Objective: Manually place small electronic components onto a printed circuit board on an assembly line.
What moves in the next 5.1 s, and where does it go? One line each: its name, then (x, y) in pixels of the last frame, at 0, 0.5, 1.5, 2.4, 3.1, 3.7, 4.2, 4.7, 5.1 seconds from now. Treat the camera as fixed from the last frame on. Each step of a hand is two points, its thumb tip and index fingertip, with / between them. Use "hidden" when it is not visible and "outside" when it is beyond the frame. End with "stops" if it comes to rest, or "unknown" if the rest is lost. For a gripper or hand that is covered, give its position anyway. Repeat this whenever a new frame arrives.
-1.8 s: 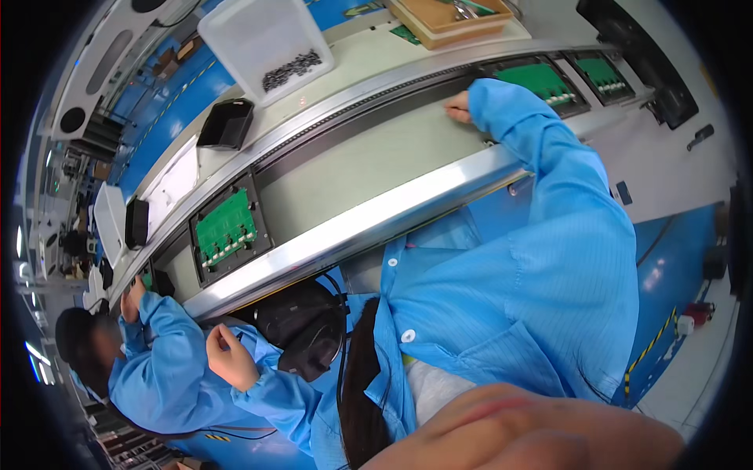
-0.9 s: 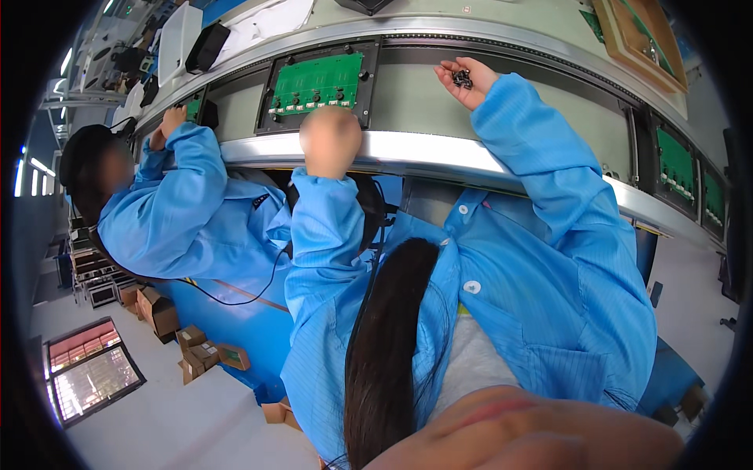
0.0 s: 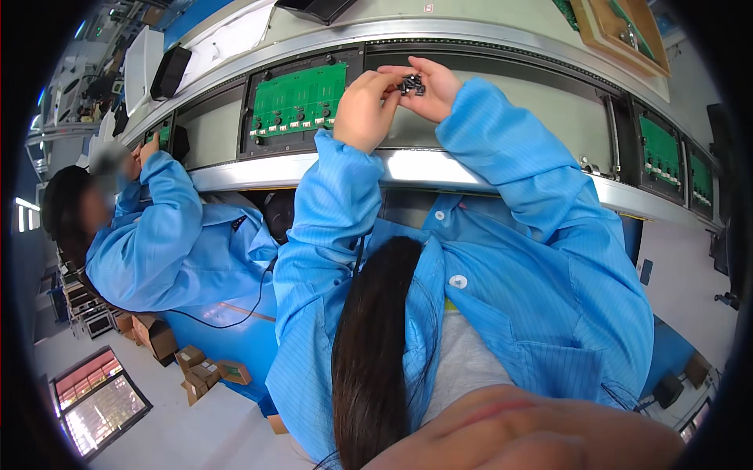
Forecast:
handful of small black capacitors: (412, 86) (418, 89) (415, 93) (396, 92) (392, 91) (390, 91) (388, 89) (390, 89) (383, 88)
small black capacitor: hidden hidden (352, 93) (330, 104) (335, 103) (336, 105) hidden hidden hidden
left hand: (395, 97)/(399, 84) (402, 97)/(408, 89) (344, 105)/(345, 95) (323, 109)/(326, 104) (324, 106)/(329, 102) (327, 105)/(332, 100) (326, 105)/(330, 102) (331, 112)/(335, 104) (349, 98)/(351, 85)
right hand: (410, 61)/(381, 71) (414, 67)/(388, 76) (407, 72)/(385, 84) (389, 69)/(366, 81) (386, 67)/(361, 82) (386, 67)/(359, 82) (384, 66)/(357, 80) (382, 64)/(358, 79) (378, 63)/(351, 77)

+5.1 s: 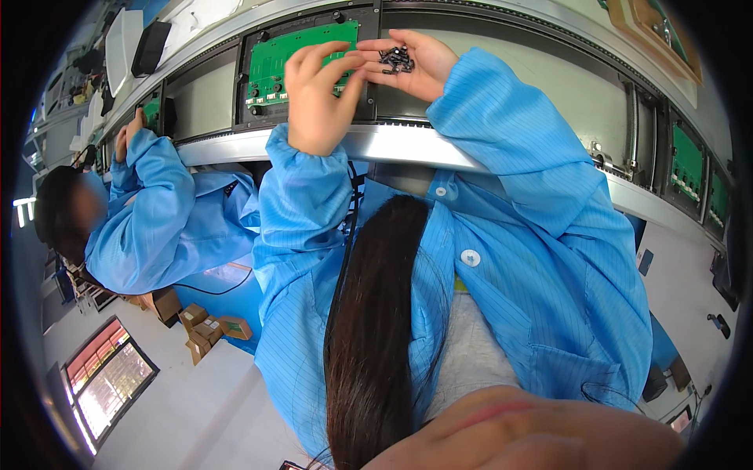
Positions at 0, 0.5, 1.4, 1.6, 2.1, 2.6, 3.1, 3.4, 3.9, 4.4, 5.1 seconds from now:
handful of small black capacitors: (397, 60) (398, 62) (405, 65) hidden hidden hidden hidden (401, 63) (406, 61) (412, 46) (415, 43)
small black capacitor: hidden (388, 70) (333, 74) (331, 73) (335, 74) (335, 74) hidden hidden hidden (350, 73) (350, 73)
small black capacitor: hidden hidden hidden hidden hidden hidden hidden hidden (401, 59) (310, 70) (317, 76)
left hand: (358, 74)/(361, 59) (379, 76)/(384, 66) (325, 76)/(326, 72) (323, 74)/(324, 70) (327, 73)/(329, 69) (330, 73)/(329, 70) (333, 86)/(335, 76) (337, 79)/(339, 68) (395, 77)/(401, 66) (307, 77)/(305, 69) (310, 81)/(314, 75)

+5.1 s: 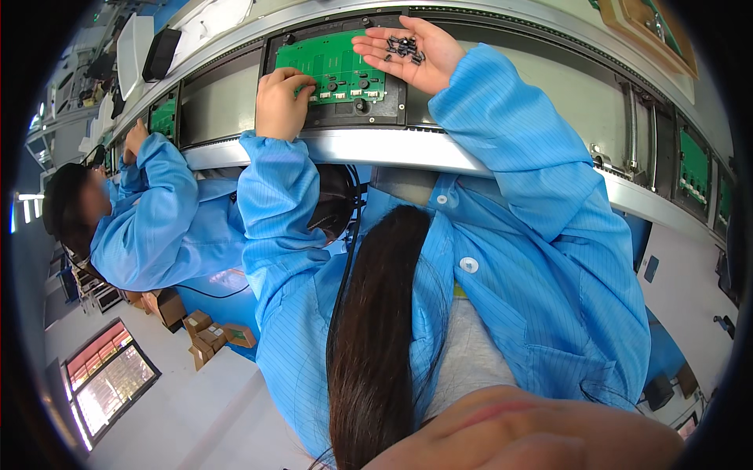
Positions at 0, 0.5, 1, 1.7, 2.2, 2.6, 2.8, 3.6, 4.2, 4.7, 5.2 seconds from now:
handful of small black capacitors: (405, 49) hidden hidden (406, 51) (403, 49) (401, 49) (400, 49) (400, 45) (416, 31) (430, 18) (431, 17)
small black capacitor: hidden hidden hidden hidden hidden hidden hidden (354, 60) (259, 93) (268, 93) (270, 95)

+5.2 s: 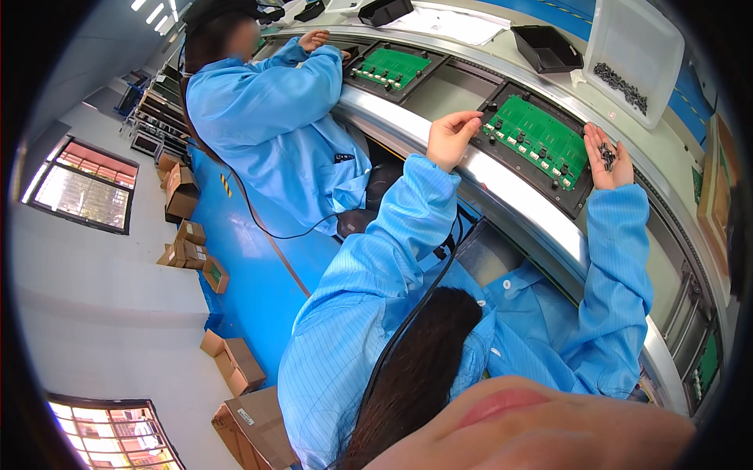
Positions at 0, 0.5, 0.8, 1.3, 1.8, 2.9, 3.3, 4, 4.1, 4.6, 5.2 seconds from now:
handful of small black capacitors: (607, 155) (608, 155) (606, 154) (605, 154) (605, 151) (600, 146) (598, 144) stops
small black capacitor: (482, 116) (481, 118) (480, 118) (481, 119) (505, 125) (509, 130) stops
left hand: (477, 125)/(479, 116) (476, 124)/(477, 118) (475, 124)/(476, 118) (474, 125)/(475, 118) (498, 125)/(502, 121) (502, 127)/(507, 125) unknown

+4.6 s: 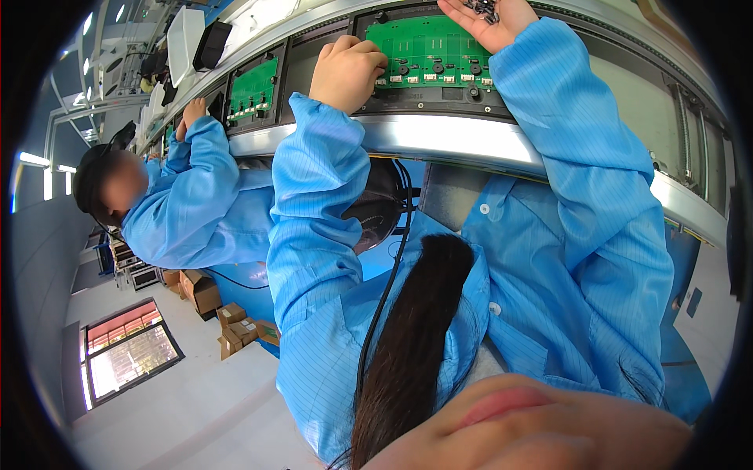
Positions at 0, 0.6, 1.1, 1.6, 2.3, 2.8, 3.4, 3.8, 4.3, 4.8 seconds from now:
handful of small black capacitors: (481, 9) (479, 7) (479, 9) (480, 10) (480, 8) (482, 8) (487, 7) (472, 11) outside (463, 10)
green circuit board in black carrier: (428, 52) (428, 52) (428, 52) (428, 52) (428, 52) (428, 52) (428, 52) (434, 55) (680, 122) (680, 122)
left hand: (377, 67)/(381, 63) (380, 73)/(385, 63) (374, 73)/(377, 60) (371, 66)/(376, 62) (384, 64)/(388, 63) (410, 59)/(416, 57) (409, 57)/(413, 53) (369, 76)/(355, 88) (529, 112)/(530, 89) (295, 105)/(277, 101)

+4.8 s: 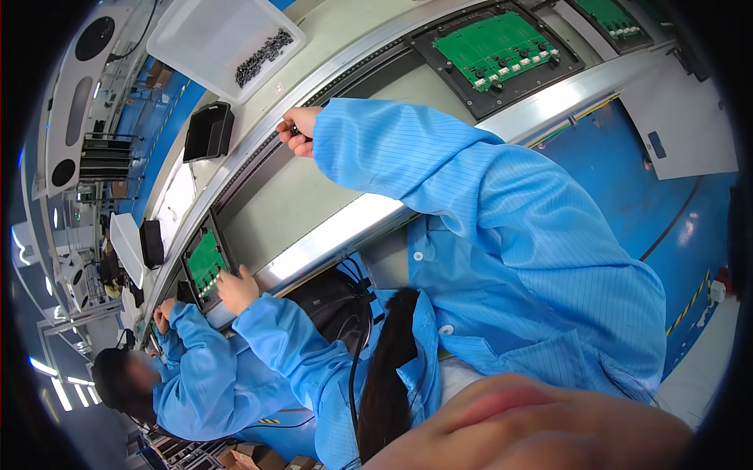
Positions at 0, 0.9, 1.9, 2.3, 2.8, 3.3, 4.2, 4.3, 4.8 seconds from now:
green circuit board in black carrier: (206, 263) (266, 209) (276, 186) stops
small black capacitor: hidden hidden (274, 180) (305, 181) (309, 182) (307, 179) (298, 174) (299, 173) (304, 169)
left hand: (238, 269)/(224, 273) (302, 204)/(292, 192) (269, 188)/(266, 184) (302, 188)/(301, 183) (303, 188)/(303, 182) (302, 184)/(300, 175) (295, 184)/(295, 175) (294, 182)/(295, 173) (286, 174)/(287, 165)
right hand: (285, 124)/(283, 128) (282, 120)/(270, 142) (278, 114)/(265, 137) unknown

